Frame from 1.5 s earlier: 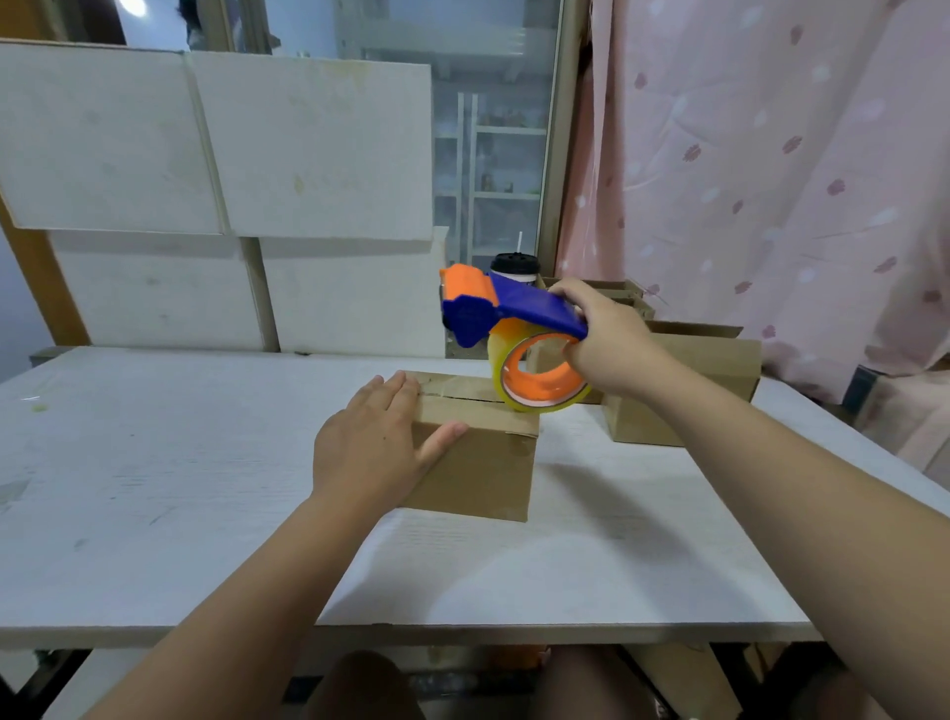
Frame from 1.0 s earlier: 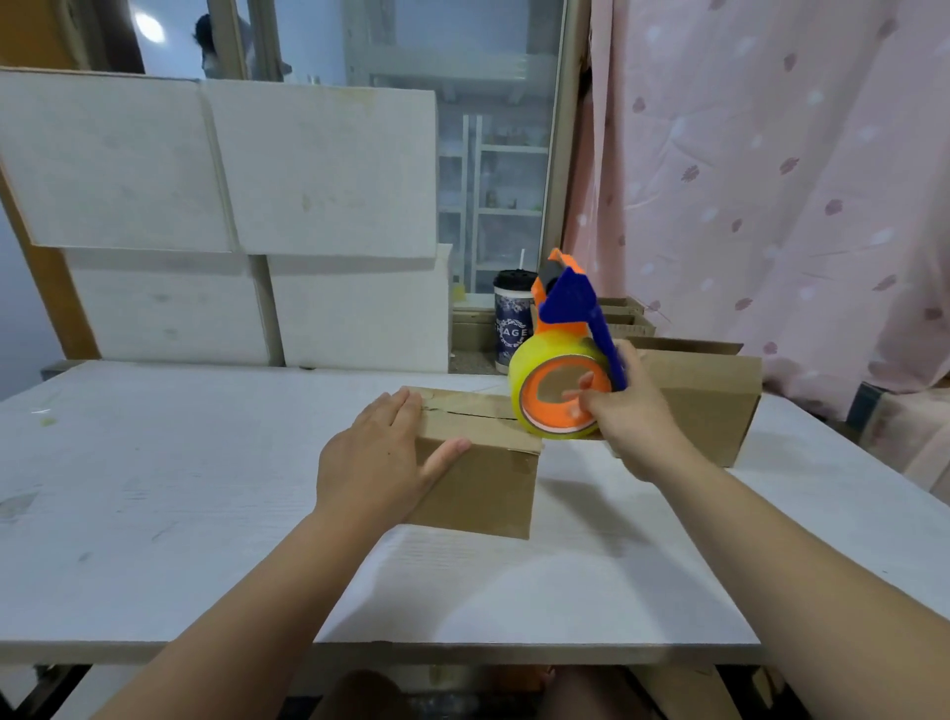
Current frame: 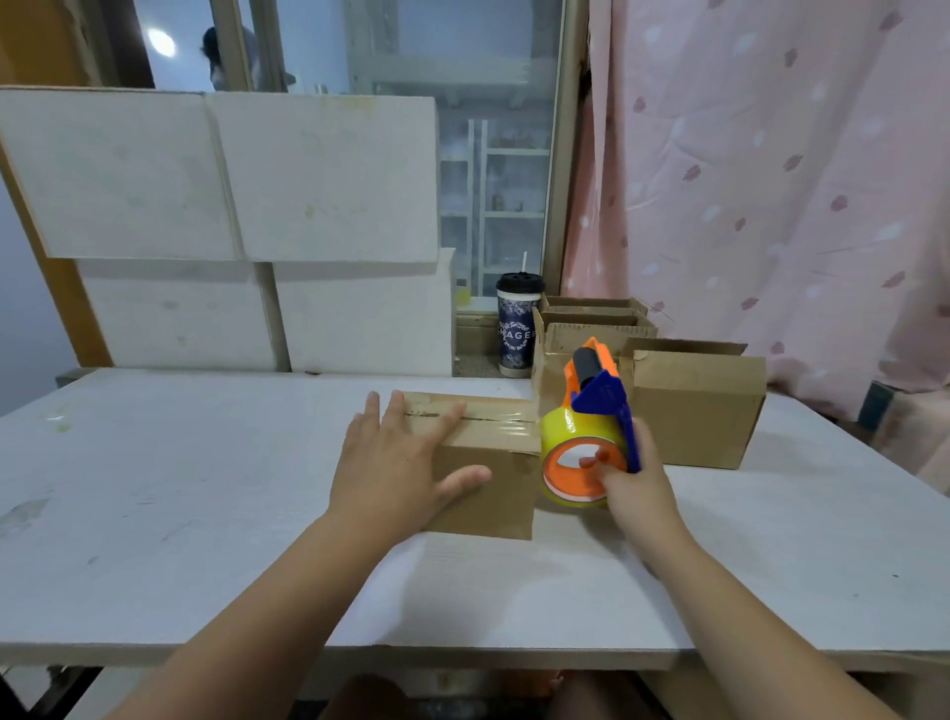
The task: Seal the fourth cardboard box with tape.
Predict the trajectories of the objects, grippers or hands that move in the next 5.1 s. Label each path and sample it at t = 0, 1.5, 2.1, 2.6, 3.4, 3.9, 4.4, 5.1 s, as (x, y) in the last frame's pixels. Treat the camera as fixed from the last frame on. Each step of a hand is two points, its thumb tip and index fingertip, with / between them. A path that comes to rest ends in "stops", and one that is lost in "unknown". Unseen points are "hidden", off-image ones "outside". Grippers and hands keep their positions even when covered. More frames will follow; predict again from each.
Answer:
small closed cardboard box: (463, 463) (348, 450) (346, 452) (345, 453) (349, 444) stops
blue and orange tape dispenser with yellow roll: (588, 428) (551, 420) (526, 464) (521, 463) (507, 420) (508, 447) (521, 500) (539, 490)
left hand: (490, 465)/(458, 394) (418, 447)/(411, 414) (419, 440)/(397, 360) (431, 449)/(428, 377) (431, 460)/(424, 417) (443, 466)/(438, 423) (444, 459)/(452, 420) (430, 440)/(434, 365)
right hand: (587, 459)/(601, 414) (571, 443)/(567, 397) (552, 454)/(507, 395) (545, 442)/(489, 395) (496, 382)/(483, 383) (532, 425)/(522, 422) (523, 521)/(517, 523) (547, 497)/(526, 504)

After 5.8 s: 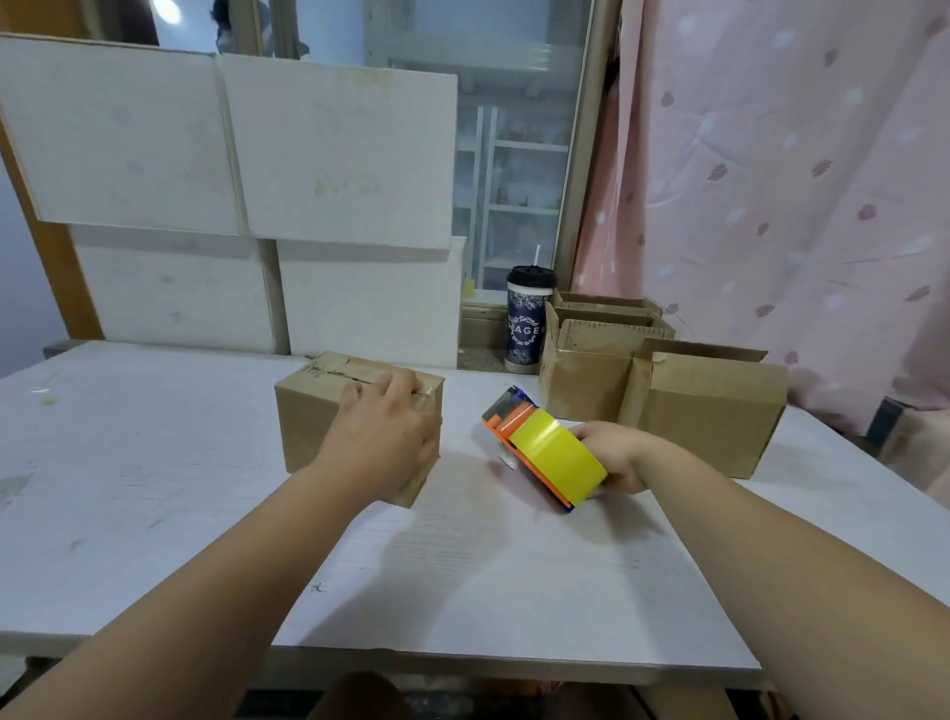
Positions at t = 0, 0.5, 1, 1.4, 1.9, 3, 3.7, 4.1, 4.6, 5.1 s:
small closed cardboard box: (358, 425) (404, 433) (444, 431) (441, 424) stops
blue and orange tape dispenser with yellow roll: (543, 447) (545, 415) (520, 338) (475, 336) (456, 338) (461, 329) (474, 328) (468, 331) stops
left hand: (434, 424)/(429, 417) (426, 412)/(449, 395) (430, 394)/(466, 392) (457, 312)/(462, 329) (413, 334)/(416, 339) (389, 391)/(398, 387) (400, 404)/(394, 397) (396, 415)/(388, 415) (393, 400)/(388, 410) (397, 404)/(393, 386)
right hand: (559, 468)/(551, 467) (544, 436)/(536, 425) (529, 359)/(533, 323) (485, 338)/(501, 280) (468, 344)/(483, 269) (467, 371)/(484, 334) (491, 364)/(490, 330) (488, 363)/(485, 329) stops

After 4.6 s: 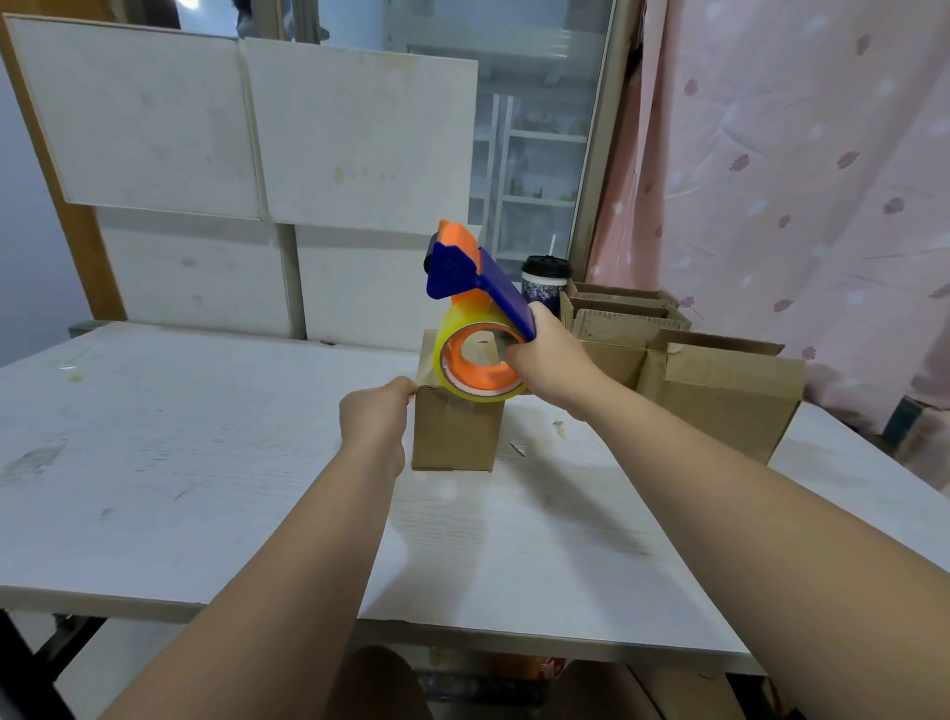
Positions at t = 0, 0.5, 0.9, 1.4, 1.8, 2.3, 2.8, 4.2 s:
blue and orange tape dispenser with yellow roll: (479, 319) (479, 319) (481, 318) (471, 322) (467, 330) (482, 317) (498, 331) (557, 382)
left hand: (408, 384)/(404, 394) (414, 388)/(409, 370) (433, 378)/(432, 351) (435, 378)/(446, 381) (440, 406)/(442, 392) (448, 399)/(446, 381) (453, 400)/(445, 389) (457, 392)/(447, 386)
right hand: (500, 352)/(500, 316) (498, 349)/(502, 317) (499, 352)/(503, 317) (498, 335)/(511, 270) (470, 334)/(490, 290) (498, 339)/(497, 295) (538, 325)/(508, 286) (580, 392)/(562, 355)

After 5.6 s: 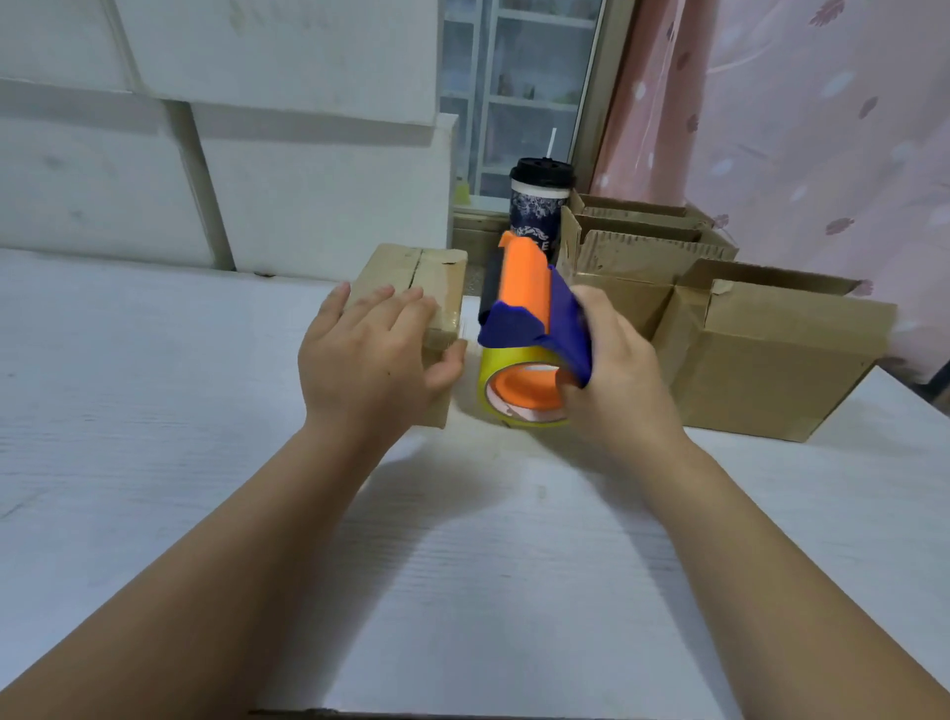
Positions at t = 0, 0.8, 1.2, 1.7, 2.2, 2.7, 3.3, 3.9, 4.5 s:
small closed cardboard box: (408, 330) (384, 326) (373, 324) (394, 322) (408, 323) (405, 318) (399, 316) (400, 316) (375, 315)
blue and orange tape dispenser with yellow roll: (531, 338) (525, 373) (524, 387) (532, 335) (537, 324) (545, 359) (543, 413) (557, 384) (550, 398)
left hand: (449, 332)/(418, 307) (413, 330)/(384, 303) (422, 374)/(396, 286) (436, 353)/(433, 303) (438, 356)/(422, 320) (460, 368)/(446, 297) (456, 355)/(433, 299) (431, 362)/(419, 290) (372, 319)/(378, 312)
right hand: (569, 375)/(555, 300) (566, 382)/(538, 303) (565, 371)/(513, 308) (539, 281)/(509, 286) (537, 280)/(514, 286) (549, 322)/(528, 330) (546, 433)/(540, 432) (558, 413)/(548, 410) (560, 374)/(540, 330)

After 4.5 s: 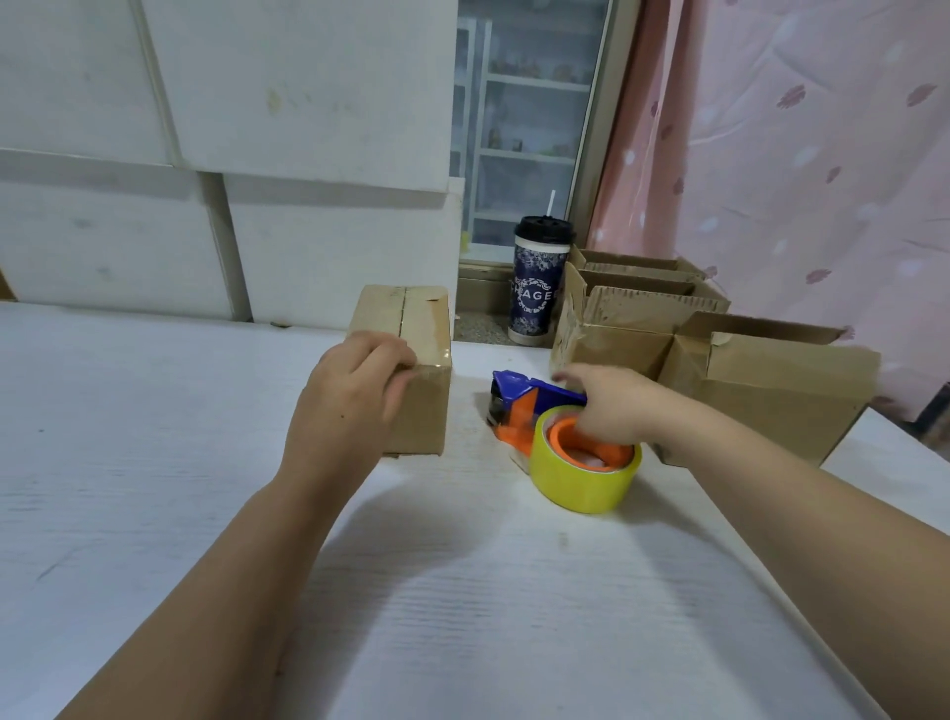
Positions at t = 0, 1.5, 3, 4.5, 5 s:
small closed cardboard box: (401, 368) (424, 388) (431, 385) (434, 395) (432, 395)
blue and orange tape dispenser with yellow roll: (564, 442) (621, 444) stops
left hand: (398, 372)/(404, 366) (421, 369)/(423, 371) (391, 389)/(408, 371) (447, 384)/(440, 371) (464, 405)/(442, 381)
right hand: (572, 419)/(550, 376) (467, 391)/(442, 354) (488, 393)/(469, 360) (475, 378)/(465, 376) (475, 395)/(466, 384)

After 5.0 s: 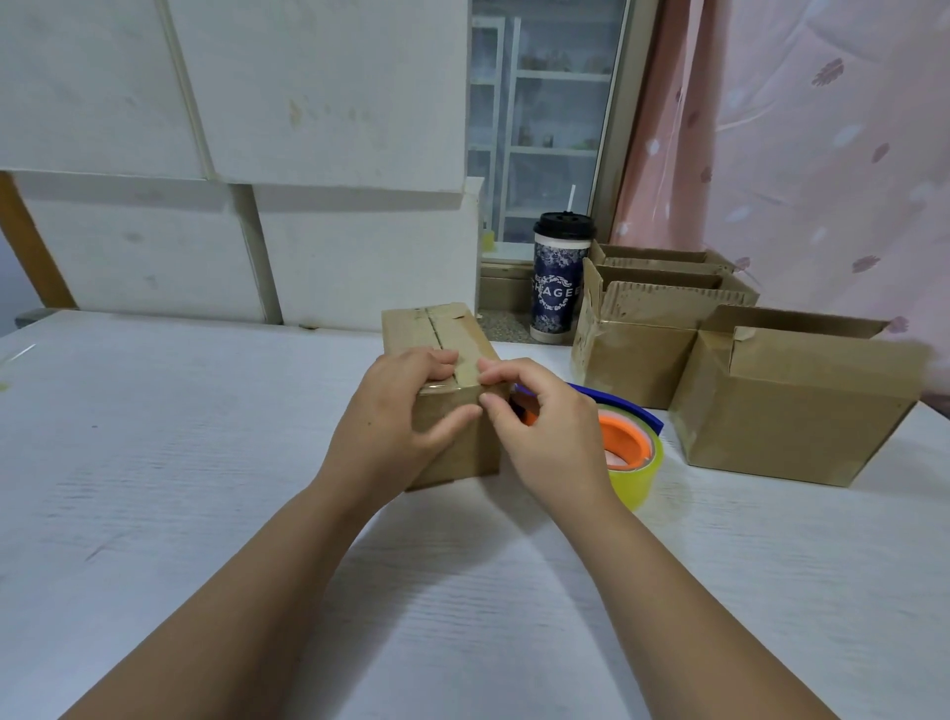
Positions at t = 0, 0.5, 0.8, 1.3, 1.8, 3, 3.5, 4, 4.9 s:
small closed cardboard box: (442, 393) (445, 396) (452, 395) (419, 387) (345, 399) (399, 403) (476, 406) (512, 416) (512, 416)
blue and orange tape dispenser with yellow roll: (612, 442) (612, 442) (612, 442) (612, 442) (612, 442) (575, 441) (568, 303) (520, 285) (529, 292)
left hand: (473, 402)/(452, 379) (436, 390)/(458, 344) (439, 390)/(457, 339) (461, 392)/(454, 299) (402, 362)/(357, 346) (428, 420)/(407, 368) (454, 387)/(493, 366) (527, 278)/(496, 272) (455, 289)/(461, 276)
right hand: (485, 393)/(475, 382) (525, 397)/(484, 377) (521, 390)/(518, 370) (458, 403)/(456, 363) (413, 447)/(425, 374) (593, 434)/(585, 423) (575, 326)/(581, 277) (546, 307)/(551, 217) (547, 324)/(565, 223)

